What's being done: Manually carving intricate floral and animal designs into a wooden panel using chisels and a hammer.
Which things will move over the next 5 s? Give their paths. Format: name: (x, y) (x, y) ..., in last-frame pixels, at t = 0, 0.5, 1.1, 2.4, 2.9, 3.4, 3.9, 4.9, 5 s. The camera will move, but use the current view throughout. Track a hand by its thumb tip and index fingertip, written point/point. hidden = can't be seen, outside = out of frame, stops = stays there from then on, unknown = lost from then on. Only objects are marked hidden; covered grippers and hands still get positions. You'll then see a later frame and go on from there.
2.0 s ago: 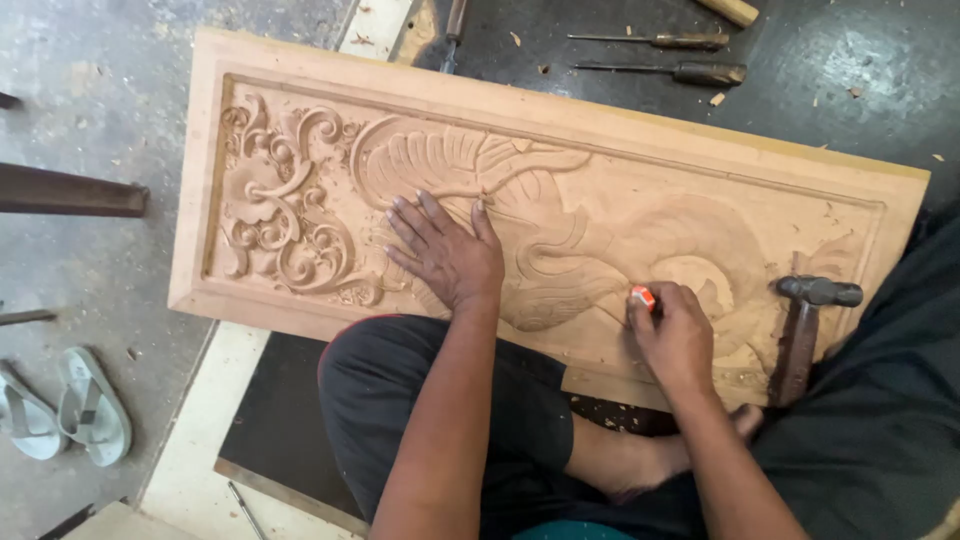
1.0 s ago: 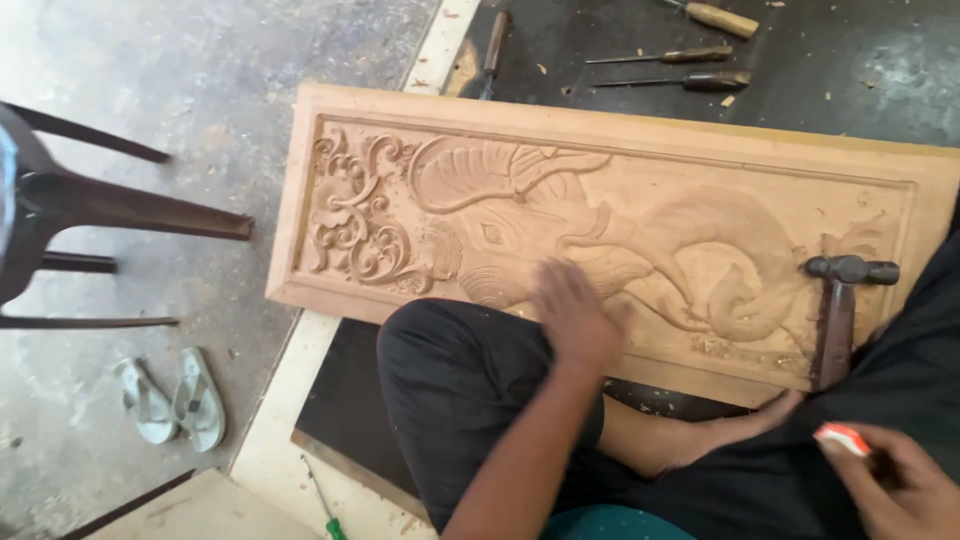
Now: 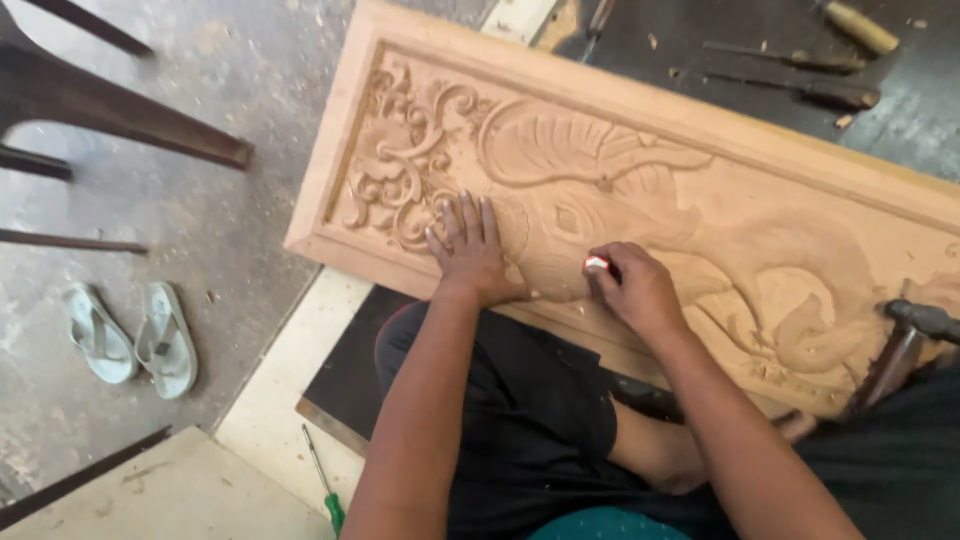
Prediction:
small orange and white hand tool: (598, 266) (611, 300) (604, 289) (611, 294) (623, 334) (639, 328) (624, 335) (656, 307) (627, 327)
left hand: (532, 299)/(479, 201) (530, 304)/(482, 192) (524, 312)/(484, 199) stops
right hand: (592, 267)/(594, 257) (603, 299)/(609, 288) (595, 290)/(604, 280) (600, 296)/(608, 288) (610, 333)/(619, 326) (633, 326)/(638, 321) (616, 338)/(623, 325) (646, 303)/(654, 301) (620, 324)/(631, 323)

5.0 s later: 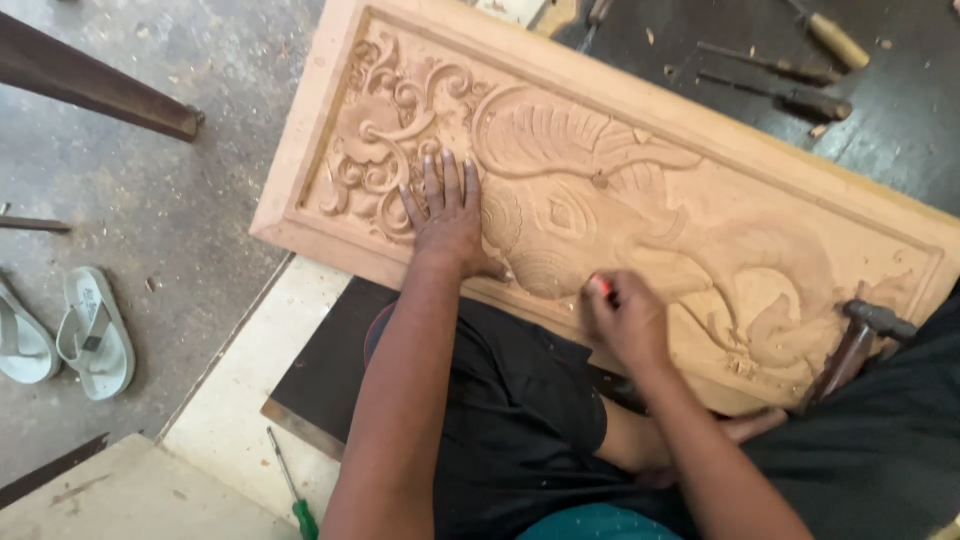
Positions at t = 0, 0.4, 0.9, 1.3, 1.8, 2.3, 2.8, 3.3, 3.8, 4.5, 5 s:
small orange and white hand tool: (602, 287) (603, 288) (618, 271) (600, 285) (632, 270) (606, 269) (508, 249) (508, 247) (517, 244) (537, 232) (547, 232)
left hand: (505, 278)/(465, 155) (505, 282)/(466, 157) (504, 270)/(463, 145) (506, 269)/(466, 145) (507, 277)/(467, 152) (508, 275)/(464, 150) (494, 275)/(456, 146) (493, 276)/(452, 149) (489, 273)/(450, 147) (489, 271)/(451, 143) (491, 263)/(454, 135)
right hand: (595, 284)/(605, 282) (594, 289)/(604, 284) (611, 268)/(617, 269) (590, 284)/(598, 281) (621, 269)/(628, 264) (599, 268)/(608, 265) (503, 253)/(507, 242) (505, 251)/(511, 238) (506, 247)/(514, 237) (531, 235)/(538, 226) (536, 233)/(548, 229)

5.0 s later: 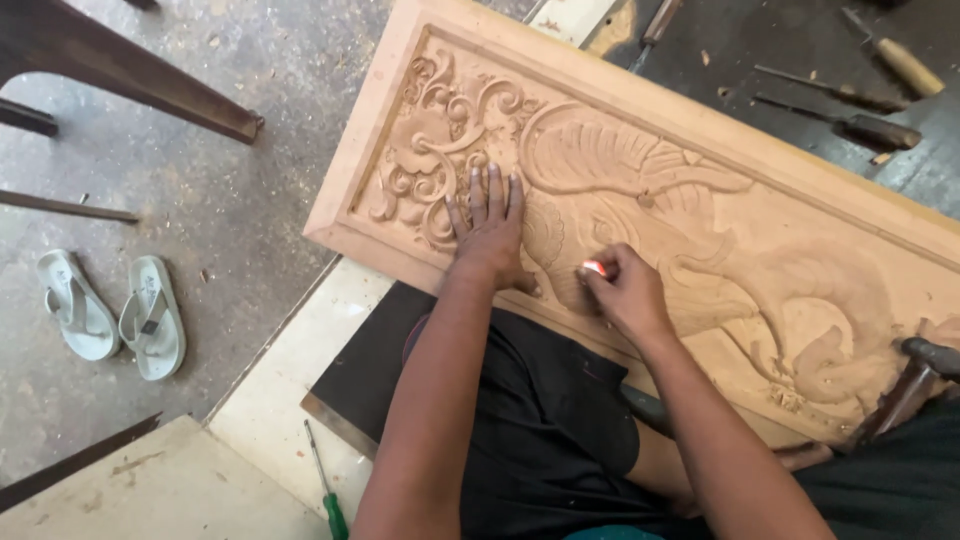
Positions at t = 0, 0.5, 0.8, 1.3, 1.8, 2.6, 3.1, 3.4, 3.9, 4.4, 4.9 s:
small orange and white hand tool: (594, 270) (627, 280) (645, 272) (673, 247) (723, 364) (783, 468) (707, 359) (613, 303) (617, 294) (629, 305) (619, 300)
left hand: (536, 296)/(512, 172) (536, 294)/(517, 169) (540, 283)/(514, 159) (543, 286)/(517, 161) (565, 244)/(509, 147) (709, 403)/(721, 330) (595, 287)/(579, 245) (576, 308)/(530, 200) (577, 306)/(530, 202) (577, 313)/(531, 207) (578, 316)/(533, 211)
right hand: (583, 270)/(595, 267) (622, 278)/(629, 279) (632, 281)/(642, 283) (666, 248)/(673, 249) (717, 367)/(726, 370) (790, 469)/(781, 455) (700, 363)/(703, 352) (604, 303)/(610, 297) (611, 296)/(618, 287) (622, 304)/(629, 305) (611, 302)/(620, 294)

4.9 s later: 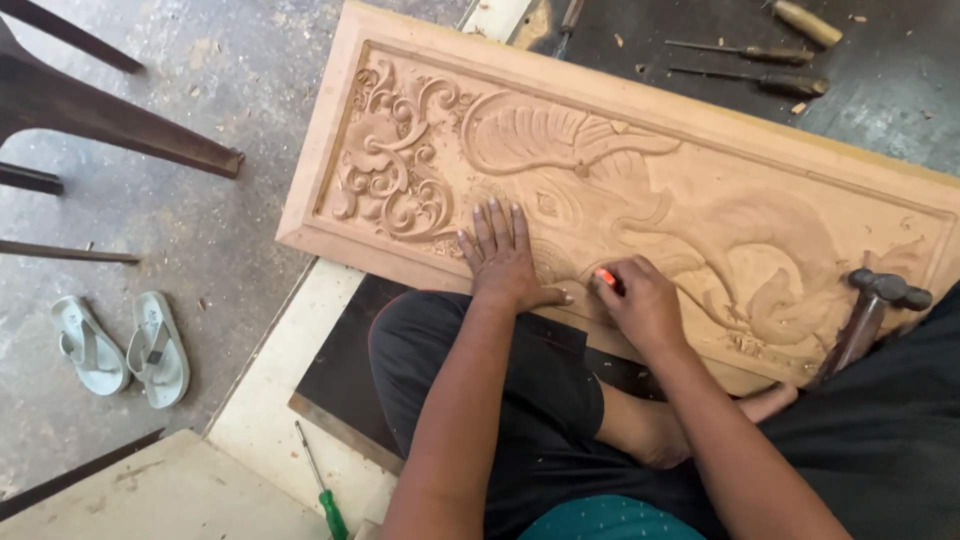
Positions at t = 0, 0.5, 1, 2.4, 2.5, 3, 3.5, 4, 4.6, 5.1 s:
small orange and white hand tool: (606, 278) (627, 283) (622, 277) (645, 272) (641, 277) (644, 273) (641, 279) (626, 300) (637, 288) (659, 292)
right hand: (598, 281)/(607, 271) (618, 284)/(625, 280) (614, 279)/(622, 271) (635, 271)/(646, 270) (633, 272)/(643, 274) (631, 274)/(641, 278) (632, 282)/(645, 281) (619, 301)/(629, 297) (627, 287)/(639, 287) (652, 297)/(657, 287)

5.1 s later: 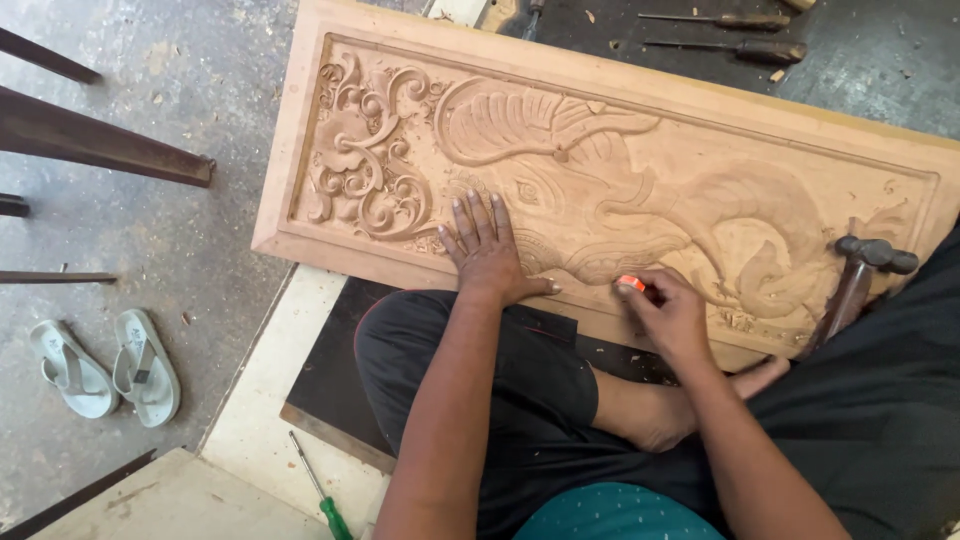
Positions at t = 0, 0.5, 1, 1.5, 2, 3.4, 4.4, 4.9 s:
small orange and white hand tool: (631, 283) (631, 300) (589, 291) (589, 291) (712, 319) (744, 324) (757, 222) (822, 209)
carved wooden panel: (605, 195) (605, 195) (605, 195) (605, 195) (605, 195) (605, 195) (604, 152) (634, 151)
left hand: (556, 291)/(489, 195) (551, 295)/(487, 197) (552, 291)/(490, 193) (556, 293)/(494, 194) (560, 270)/(493, 180) (529, 327)/(525, 347) (324, 284)/(254, 266) (318, 280)/(265, 243)
right hand: (625, 288)/(629, 279) (631, 304)/(635, 293) (595, 297)/(592, 283) (595, 296)/(592, 283) (727, 326)/(713, 309) (751, 339)/(750, 302) (752, 220)/(775, 215) (818, 206)/(828, 204)

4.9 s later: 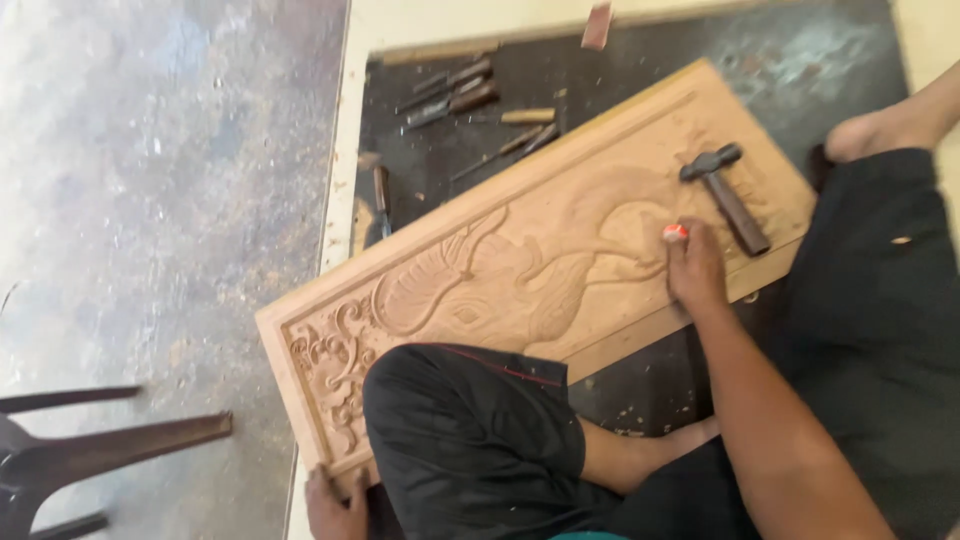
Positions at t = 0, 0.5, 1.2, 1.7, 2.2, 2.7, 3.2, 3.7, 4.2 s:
small orange and white hand tool: (677, 233) (625, 328) (648, 292) (795, 373) (831, 387) (795, 380) (824, 383) (842, 354) (850, 383)
carved wooden panel: (528, 267) (543, 264) (544, 267) (567, 277) stops
left hand: (368, 474)/(320, 462) (363, 444)/(349, 440) (398, 521)/(393, 511) (411, 377)/(396, 358) (365, 250)/(330, 251) (626, 403)/(598, 353) (615, 423)/(611, 392) (633, 433)/(629, 410) (616, 378)/(610, 343)
right hand: (669, 233)/(680, 227) (620, 329)/(631, 309) (639, 298)/(650, 285) (792, 378)/(793, 374) (827, 402)/(824, 404) (794, 384)/(807, 392) (823, 399)/(830, 398) (840, 365)/(838, 363) (847, 402)/(843, 391)

